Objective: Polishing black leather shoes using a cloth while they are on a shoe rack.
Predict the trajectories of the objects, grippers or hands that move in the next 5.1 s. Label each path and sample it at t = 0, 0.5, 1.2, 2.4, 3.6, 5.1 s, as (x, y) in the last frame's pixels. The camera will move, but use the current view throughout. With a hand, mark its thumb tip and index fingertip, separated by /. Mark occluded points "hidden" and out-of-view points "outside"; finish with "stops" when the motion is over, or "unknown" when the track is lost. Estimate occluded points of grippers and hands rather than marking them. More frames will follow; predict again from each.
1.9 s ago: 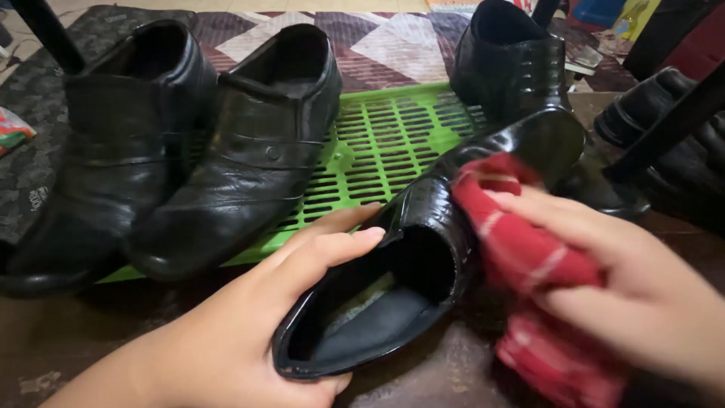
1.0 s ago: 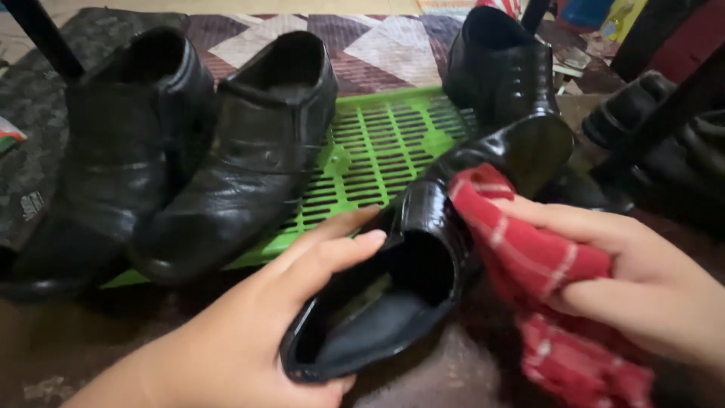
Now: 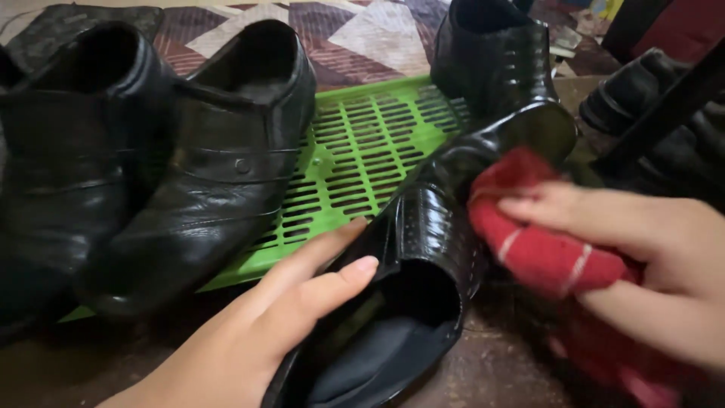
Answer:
glossy black lace-up shoe: (428, 236) (437, 284) (445, 295) (445, 290) (445, 288) (404, 239)
red cloth with white stripes: (555, 258) (559, 295) (556, 248) (579, 206) (585, 199) (490, 303)
left hand: (355, 399)/(375, 264) outside/(409, 338) outside/(423, 377) outside/(427, 377) outside outside/(270, 302)
right hand: (565, 272)/(518, 209) (560, 312)/(497, 240) (592, 293)/(539, 199) (589, 239)/(575, 138) (565, 248)/(585, 149) (487, 368)/(462, 337)

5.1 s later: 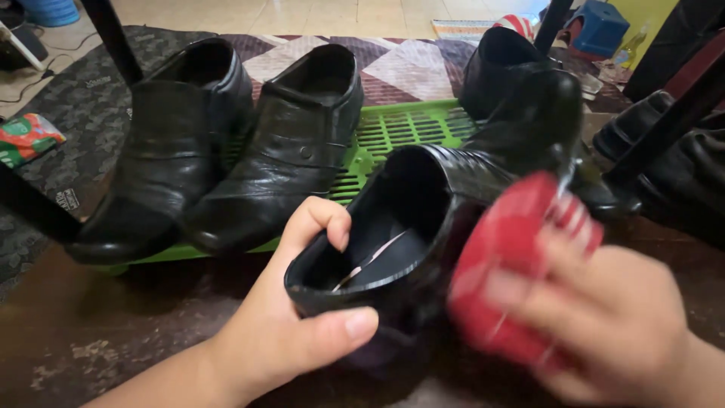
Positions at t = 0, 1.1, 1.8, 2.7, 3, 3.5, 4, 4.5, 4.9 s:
glossy black lace-up shoe: (453, 198) (455, 206) (440, 205) (450, 204) (435, 198) (421, 202) (427, 206) (421, 208) (420, 209)
red cloth with white stripes: (515, 261) (451, 305) (459, 305) (452, 323) (479, 295) (487, 301) (488, 314) (495, 304) (507, 286)
left hand: (365, 327)/(341, 247) (377, 291)/(356, 240) (359, 277)/(344, 239) (374, 291)/(356, 241) (394, 368)/(378, 258) (414, 362)/(406, 232) (419, 361)/(407, 235) (417, 364)/(404, 236) (415, 370)/(411, 243)
right hand: (510, 319)/(493, 281) (476, 369)/(426, 333) (494, 345)/(447, 343) (468, 371)/(447, 340) (501, 361)/(466, 328) (506, 353)/(472, 336) (522, 357)/(484, 343) (510, 348)/(488, 341) (522, 331)/(496, 325)

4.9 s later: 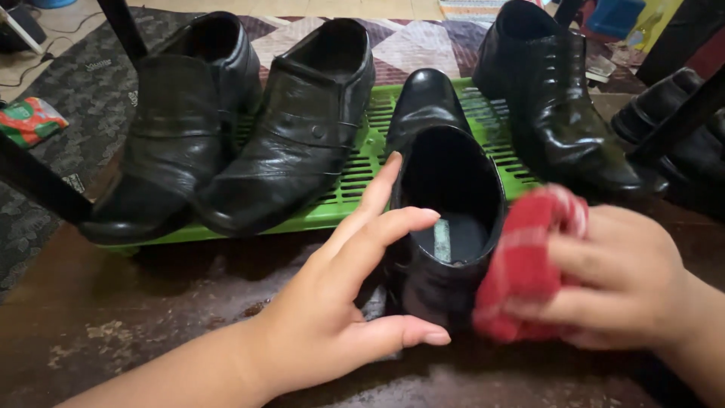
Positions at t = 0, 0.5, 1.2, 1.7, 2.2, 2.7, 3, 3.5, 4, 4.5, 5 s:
glossy black lace-up shoe: (439, 181) (446, 183) (445, 177) (449, 169) (451, 177) (451, 173) (452, 170) (453, 175) (469, 189) (506, 215) (505, 223)
red cloth with white stripes: (527, 263) (528, 249) (497, 292) (522, 228) (507, 249) (514, 233) (508, 244) (514, 236) (537, 232) (567, 193) (589, 182)
left hand: (434, 348)/(432, 216) (436, 348)/(429, 222) (429, 349)/(420, 247) (433, 350)/(389, 259) (431, 358)/(380, 262) (436, 334)/(385, 257) (438, 323)/(402, 221) (427, 328)/(417, 211) (425, 345)/(436, 239) (436, 375)/(420, 321) (434, 367)/(416, 349)
right hand: (542, 308)/(516, 302) (527, 302)/(511, 288) (522, 358)/(481, 327) (534, 282)/(510, 219) (521, 310)/(493, 262) (522, 291)/(497, 231) (519, 307)/(490, 260) (526, 293)/(501, 230) (551, 266)/(530, 183) (585, 229)/(567, 142) (599, 220)/(586, 138)

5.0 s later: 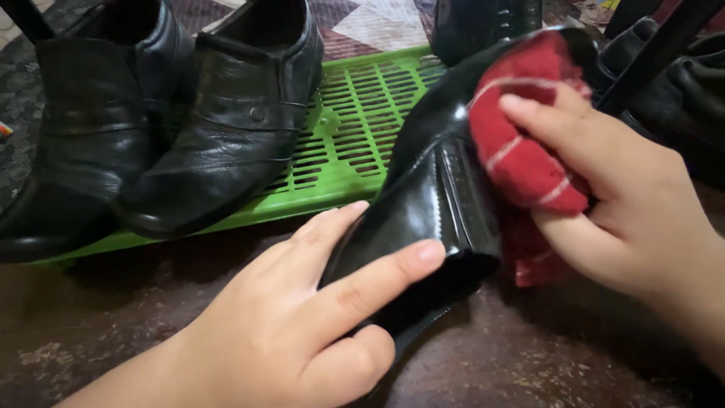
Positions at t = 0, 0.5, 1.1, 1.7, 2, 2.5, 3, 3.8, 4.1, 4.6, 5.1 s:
glossy black lace-up shoe: (436, 198) (444, 208) (421, 213) (435, 215) (442, 203) (431, 197) (413, 199) (365, 178) (376, 178) (394, 164) (403, 172)
red cloth with white stripes: (527, 147) (526, 157) (498, 214) (512, 175) (533, 152) (525, 162) (542, 149) (449, 217) (502, 163) (433, 275) (433, 276)
left hand: (370, 356)/(345, 340) (392, 373)/(356, 356) (393, 380)/(365, 355) (393, 368)/(363, 351) (393, 375)/(358, 354) (368, 356)/(320, 315) (301, 319)/(268, 250) (264, 242)/(243, 203) (263, 238)/(246, 207) (301, 247)/(272, 215) (320, 289)/(267, 228)
right hand: (540, 187)/(520, 101) (547, 193)/(508, 117) (544, 278)/(475, 209) (539, 230)/(481, 151) (547, 207)/(521, 101) (547, 212)/(510, 121) (547, 184)/(535, 92) (478, 312)/(428, 234) (510, 215)/(489, 141) (473, 305)/(433, 306) (478, 304)/(446, 302)

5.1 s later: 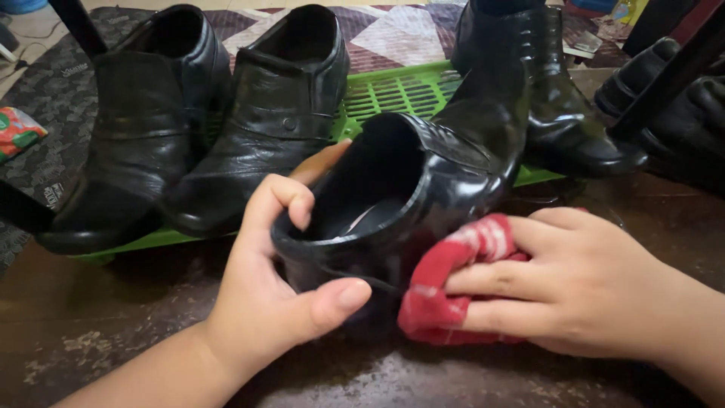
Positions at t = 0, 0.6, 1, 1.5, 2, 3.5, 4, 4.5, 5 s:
glossy black lace-up shoe: (436, 181) (418, 159) (402, 166) (424, 168) (441, 188) (463, 178) (422, 152) (400, 160) (423, 173)
red cloth with white stripes: (455, 283) (484, 238) (460, 249) (468, 269) (520, 212) (677, 250) (644, 272) (691, 261) outside
left hand: (356, 290)/(304, 230) (408, 352)/(340, 248) (393, 326)/(347, 238) (412, 355)/(367, 259) (413, 376)/(379, 294) (364, 362)/(349, 287) (360, 321)/(343, 248) (284, 307)/(280, 239) (323, 281)/(268, 252)
right hand: (501, 313)/(469, 310) (500, 306)/(463, 248) (495, 306)/(460, 265) (502, 319)/(470, 295) (531, 278)/(503, 221) outside/(707, 209) (660, 277)/(609, 199) (560, 214)/(553, 136) (557, 213)/(570, 119)

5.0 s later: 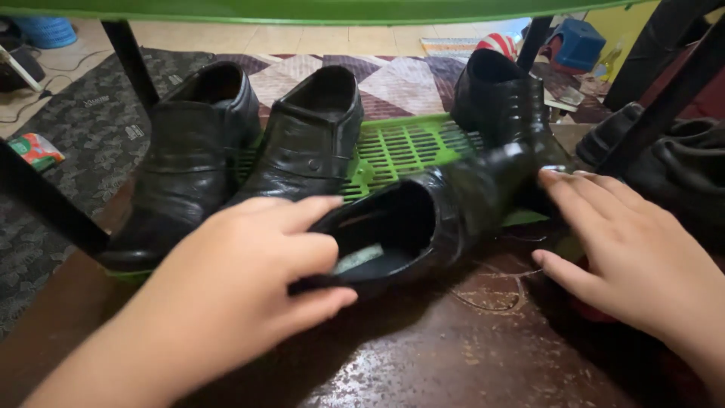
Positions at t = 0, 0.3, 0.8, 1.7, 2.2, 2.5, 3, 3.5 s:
glossy black lace-up shoe: (431, 221) (426, 227) (436, 219) (447, 235) (426, 163) (411, 158) (421, 148) (421, 148)
glossy black lace-up shoe: (515, 119) (515, 119) (515, 119) (515, 119) (515, 119) (515, 119) (515, 119) (529, 135)
left hand: (346, 306)/(301, 280) (317, 266)/(275, 232) (288, 224)/(267, 196) (299, 192)/(264, 120) (313, 208)/(293, 194) (316, 216)/(295, 193) (320, 205)/(298, 179) (274, 209)/(270, 200)
right hand: (540, 254)/(549, 175) (543, 273)/(548, 177) (545, 288)/(544, 194) (534, 287)/(493, 297) (472, 204)/(451, 189) (449, 204)/(447, 182) (474, 201)/(480, 179) (515, 223)/(522, 191)

